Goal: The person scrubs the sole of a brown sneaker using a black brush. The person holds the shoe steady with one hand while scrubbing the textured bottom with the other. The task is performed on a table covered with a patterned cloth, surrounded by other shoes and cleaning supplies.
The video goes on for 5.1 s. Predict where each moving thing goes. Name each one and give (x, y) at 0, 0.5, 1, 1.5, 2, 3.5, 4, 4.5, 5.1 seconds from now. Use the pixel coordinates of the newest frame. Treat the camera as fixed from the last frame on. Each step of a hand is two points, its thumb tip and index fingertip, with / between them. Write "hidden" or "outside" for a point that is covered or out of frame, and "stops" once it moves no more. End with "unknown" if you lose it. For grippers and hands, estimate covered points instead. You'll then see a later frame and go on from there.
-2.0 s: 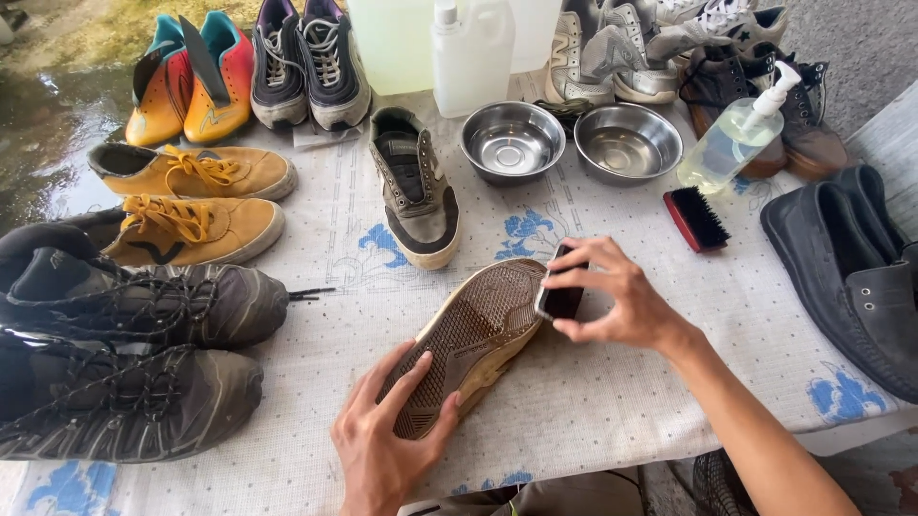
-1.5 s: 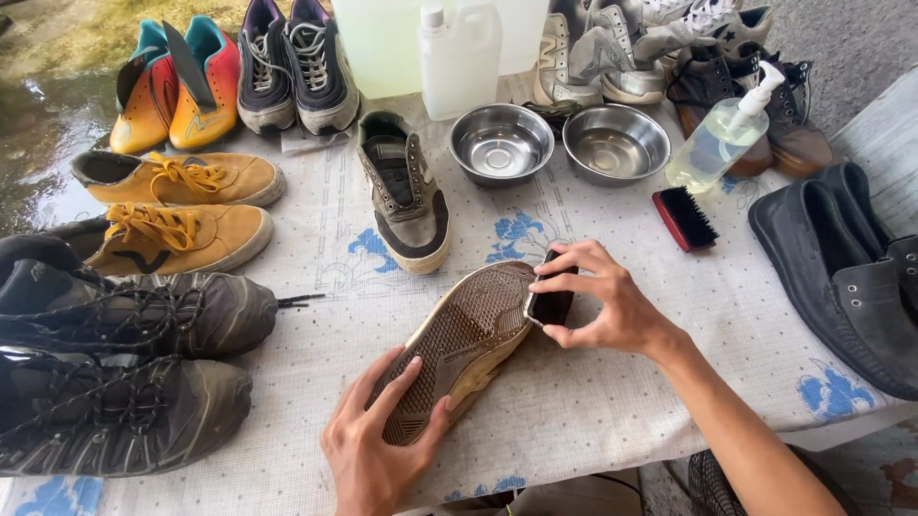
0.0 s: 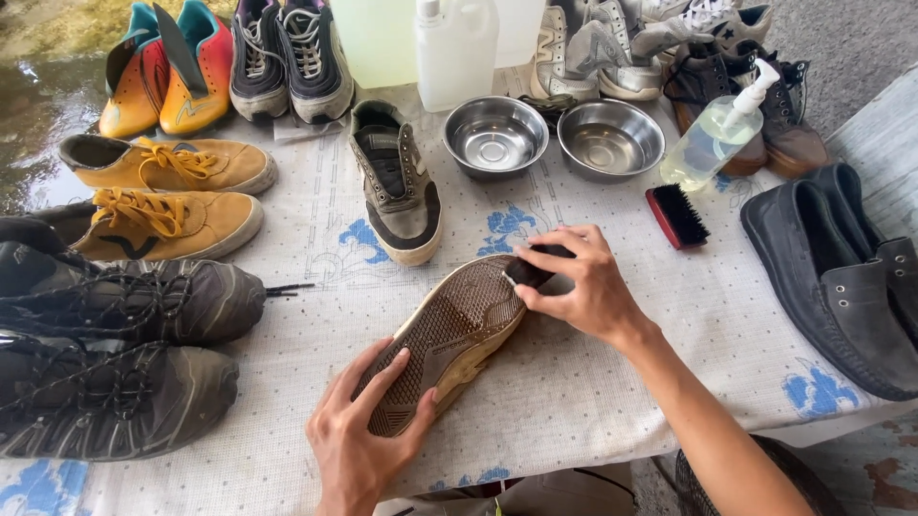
black scrubbing brush: (538, 265) (532, 267) (537, 272) (535, 263) (531, 262) (531, 267) (525, 262) (520, 254) (484, 261)
right hand: (518, 294)/(518, 248) (518, 300)/(514, 254) (526, 309)/(515, 266) (524, 304)/(509, 264) (523, 297)/(508, 258) (525, 299)/(505, 267) (517, 290)/(503, 259) (504, 278)/(497, 244) (458, 285)/(465, 250)

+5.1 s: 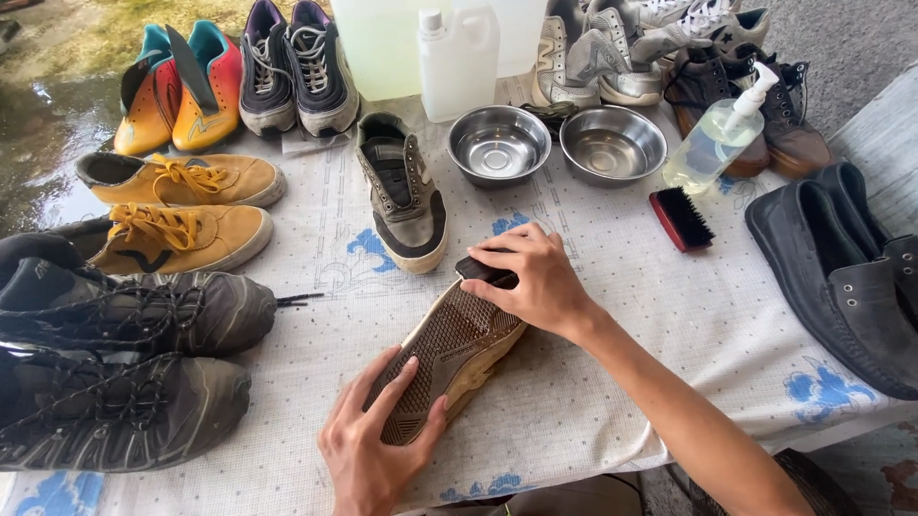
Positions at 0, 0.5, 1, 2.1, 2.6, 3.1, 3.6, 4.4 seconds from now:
brown sneaker with textured sole: (448, 350) (452, 350) (450, 352) (409, 316) stops
black scrubbing brush: (491, 267) (522, 258) (523, 260) (538, 284) (536, 298) (532, 291) (538, 278) (533, 290)
left hand: (444, 397)/(418, 359) (443, 395)/(417, 361) (441, 397)/(415, 360) (436, 361)/(413, 270) (430, 357)/(396, 287) (429, 358)/(394, 290) (431, 356)/(394, 289) (433, 349)/(394, 290)
right hand: (465, 291)/(471, 256) (519, 266)/(506, 237) (508, 278)/(506, 238) (535, 331)/(523, 259) (543, 346)/(513, 287) (532, 345)/(512, 280) (522, 322)/(527, 268) (511, 322)/(531, 275)

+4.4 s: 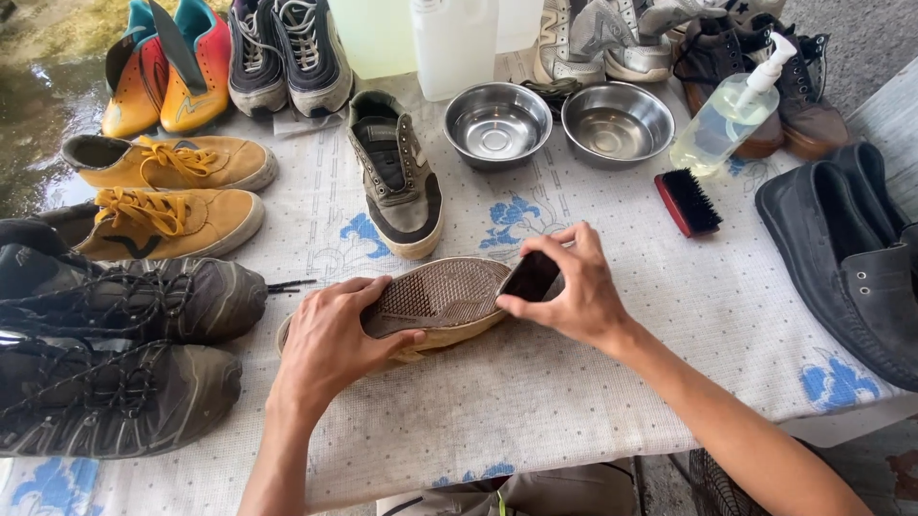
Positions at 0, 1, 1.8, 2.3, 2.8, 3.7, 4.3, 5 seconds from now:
black scrubbing brush: (529, 278) (528, 273) (527, 276) (518, 271) (535, 287) (540, 295) (525, 288) (520, 281)
right hand: (506, 310)/(528, 262) (514, 319)/(515, 260) (526, 323)/(504, 262) (522, 307)/(496, 257) (544, 325)/(509, 269) (551, 330)/(527, 274) (532, 322)/(514, 264) (530, 320)/(513, 258)

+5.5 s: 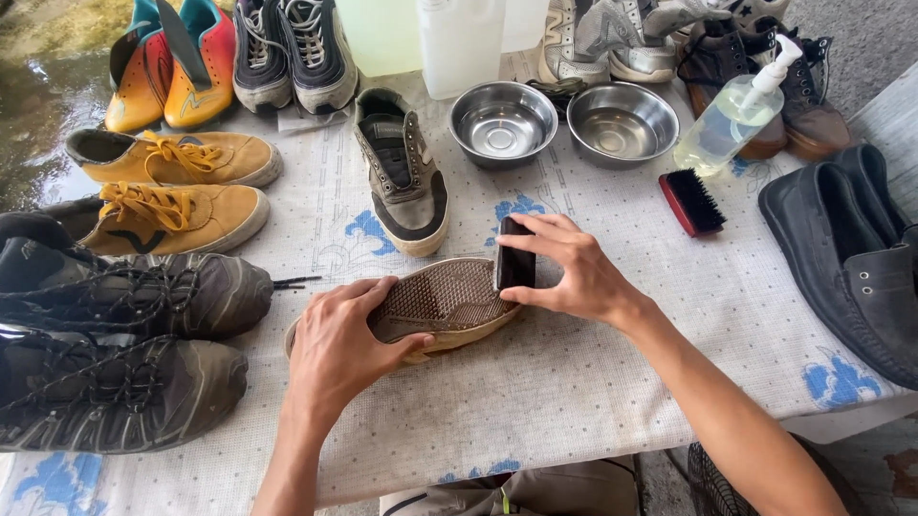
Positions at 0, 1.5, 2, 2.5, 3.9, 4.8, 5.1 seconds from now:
brown sneaker with textured sole: (407, 308) (407, 310) (426, 339) (441, 352) (450, 361) stops
black scrubbing brush: (515, 257) (517, 286) (521, 268) (510, 297) (521, 326) (543, 304) (542, 299)
left hand: (428, 341)/(392, 278) (428, 339)/(393, 279) (466, 351)/(397, 301) (435, 424)/(410, 349) (437, 419)/(422, 364) stops
right hand: (501, 299)/(497, 242) (506, 332)/(500, 276) (502, 308)/(504, 245) (502, 350)/(488, 290) (501, 377)/(501, 315) (518, 351)/(527, 290) (514, 340)/(525, 282)

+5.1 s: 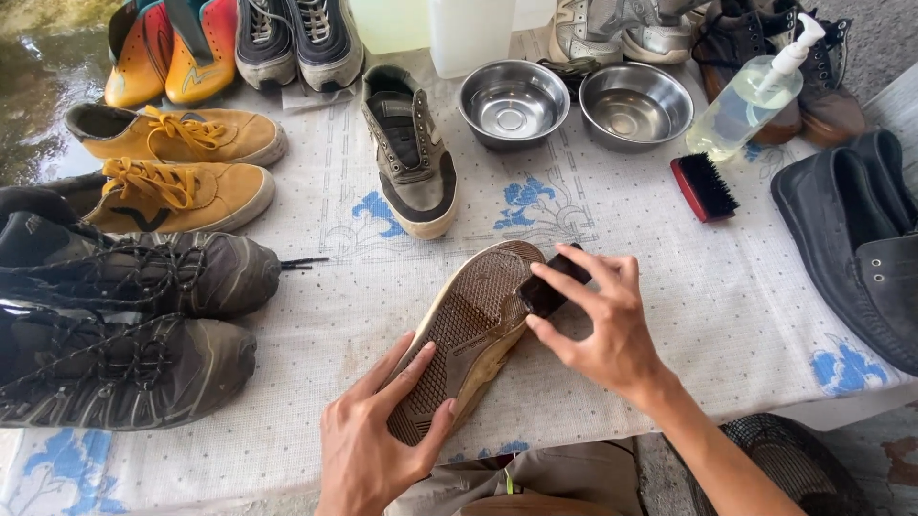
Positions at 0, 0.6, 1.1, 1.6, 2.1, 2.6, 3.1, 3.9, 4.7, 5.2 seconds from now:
black scrubbing brush: (554, 282) (536, 312) (538, 311) (533, 315) (526, 315) (524, 309) (530, 311) (551, 279) (555, 254) (555, 248)
right hand: (524, 323)/(536, 265) (512, 363)/(514, 302) (514, 361)/(518, 299) (510, 366)/(511, 306) (497, 366)/(505, 303) (498, 357)/(500, 296) (509, 364)/(509, 303) (536, 330)/(530, 271) (547, 299)/(535, 249) (549, 293)/(535, 246)

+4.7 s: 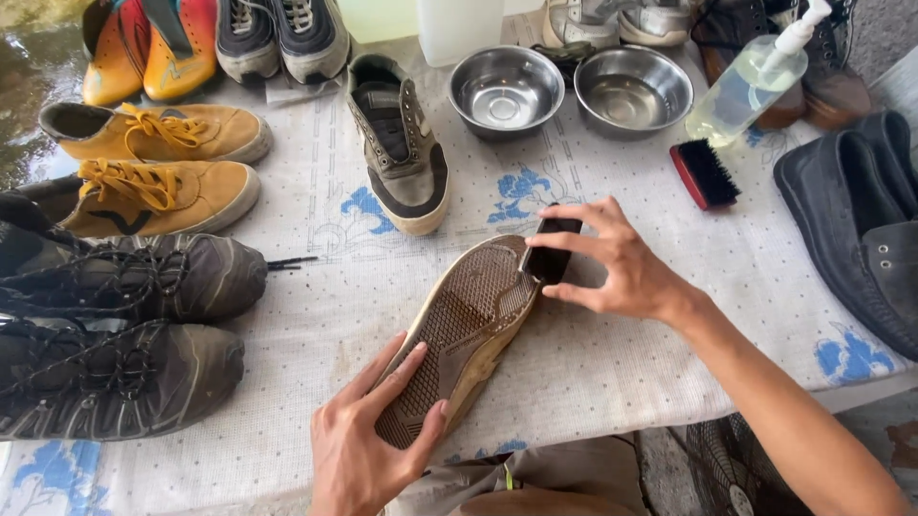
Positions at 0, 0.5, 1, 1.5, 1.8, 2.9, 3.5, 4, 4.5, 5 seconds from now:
black scrubbing brush: (551, 249) (550, 243) (527, 259) (477, 236) (460, 260) (477, 255) (474, 253) (495, 266) (489, 250) (480, 241)
right hand: (543, 296)/(530, 244) (545, 290)/(530, 241) (520, 306)/(507, 249) (457, 280)/(451, 233) (449, 300)/(438, 253) (460, 299)/(448, 254) (457, 299)/(447, 252) (479, 313)/(467, 258) (464, 290)/(467, 237) (456, 264)/(460, 225)

